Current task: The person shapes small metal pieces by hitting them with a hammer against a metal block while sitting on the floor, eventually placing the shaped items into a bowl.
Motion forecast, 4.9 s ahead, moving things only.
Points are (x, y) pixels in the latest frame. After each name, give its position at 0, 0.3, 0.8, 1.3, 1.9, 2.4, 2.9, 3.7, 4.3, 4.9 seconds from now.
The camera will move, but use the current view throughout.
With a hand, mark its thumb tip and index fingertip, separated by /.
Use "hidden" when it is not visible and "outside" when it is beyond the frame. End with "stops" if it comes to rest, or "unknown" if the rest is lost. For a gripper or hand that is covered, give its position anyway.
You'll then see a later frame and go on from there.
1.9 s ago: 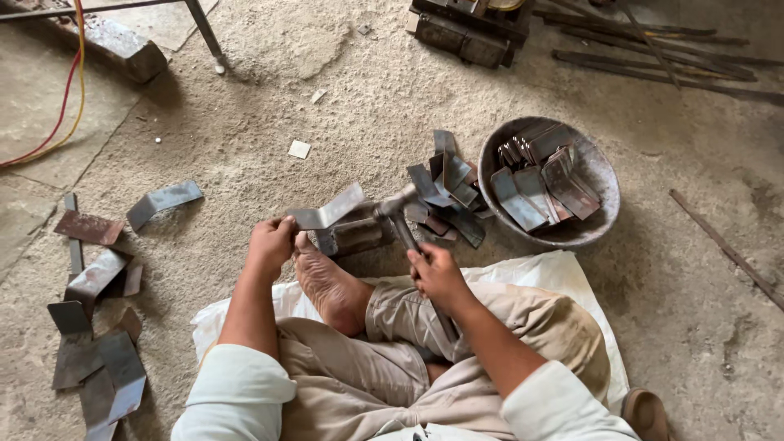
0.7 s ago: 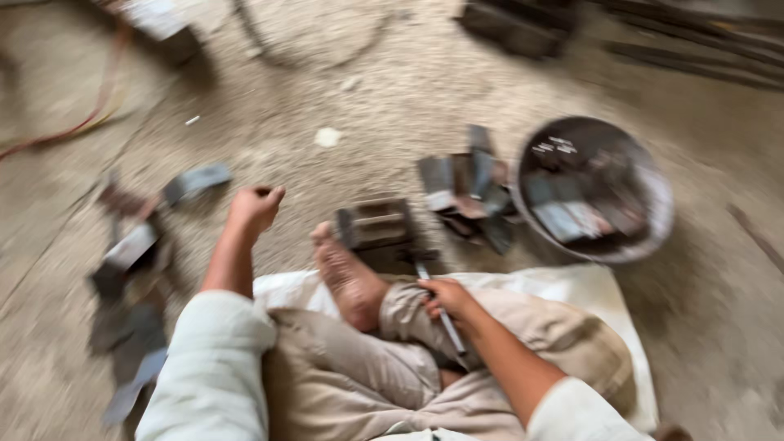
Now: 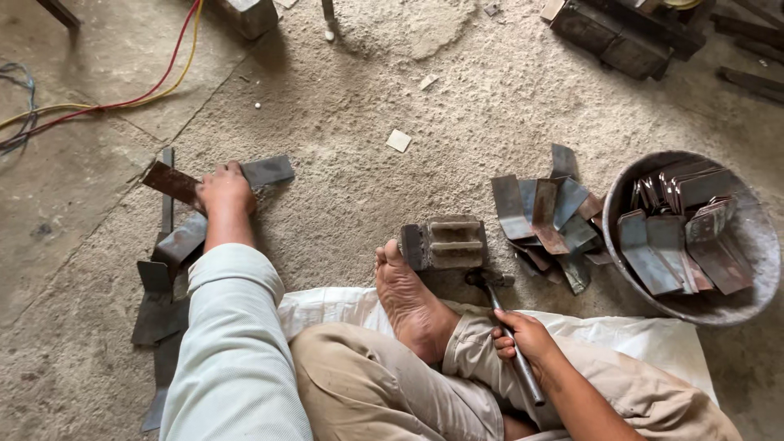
steel-handled hammer: (499, 309) (495, 310) (488, 314) (732, 342) (510, 215) (482, 256) (501, 283) (559, 219) (538, 239) (483, 263)
bent blue-gray metal plate: (260, 174) (297, 171) (445, 275) (446, 265) (446, 253) (438, 257) (439, 253) (433, 251) (427, 247) (421, 242)
left hand: (240, 196)/(231, 163) (282, 194)/(275, 179) (403, 244)/(393, 248) (407, 240)/(398, 241) (408, 242)/(401, 243) (402, 238)/(394, 241) (401, 242)/(393, 244) (397, 243)/(389, 244) (393, 240)/(387, 240) (388, 236)/(380, 237)
right hand: (499, 311)/(500, 319) (494, 310)/(497, 325) (482, 314)/(484, 332) (646, 370)/(641, 368) (514, 275)/(527, 245) (488, 288)/(488, 273) (505, 303)/(514, 279) (558, 280)/(561, 252) (539, 289)/(537, 272) (494, 284)/(498, 272)

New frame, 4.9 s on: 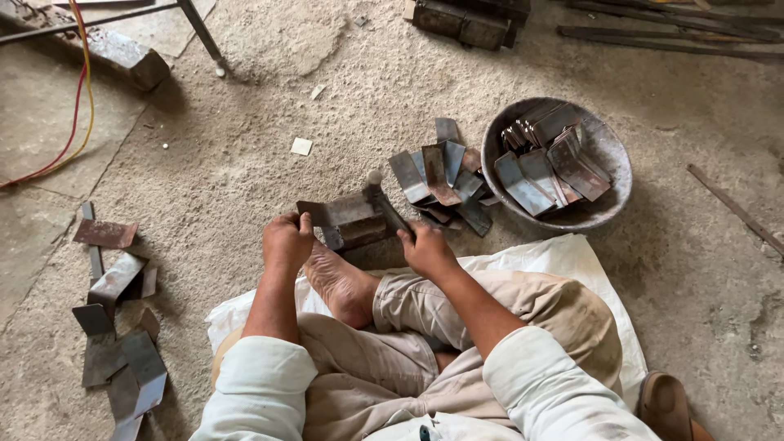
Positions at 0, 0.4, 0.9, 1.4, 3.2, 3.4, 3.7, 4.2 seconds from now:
steel-handled hammer: (390, 213) (428, 271) (422, 264) (438, 261) (627, 237) (439, 198) (413, 144) (388, 186)
bent blue-gray metal plate: (334, 211) (344, 194) (421, 146) stops
bent rusty metal plate: (105, 234) (105, 234) (105, 234) (105, 234) (354, 209) (352, 209) (348, 211) (343, 213)
left hand: (306, 214)/(302, 219) (315, 207)/(323, 216) (306, 217)/(305, 204) (159, 261)/(146, 264) (332, 212)/(326, 218) (331, 211)/(328, 216) (327, 214)/(325, 216) (321, 215)/(317, 219)
right hand: (401, 227)/(405, 218) (421, 279)/(424, 288) (415, 271)/(424, 280) (443, 264)/(440, 274) (538, 242)/(581, 211) (422, 228)/(420, 209) (427, 198)/(426, 172) (403, 224)/(407, 200)

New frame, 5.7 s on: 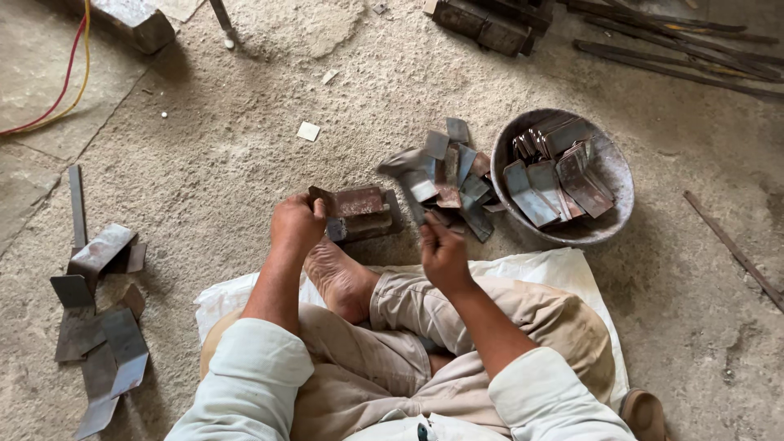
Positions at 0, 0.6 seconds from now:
steel-handled hammer: (413, 198) (418, 263)
bent rusty metal plate: (348, 202) (422, 160)
left hand: (320, 200)/(314, 205) (365, 222)/(365, 207)
right hand: (422, 226)/(420, 213) (414, 273)/(417, 280)

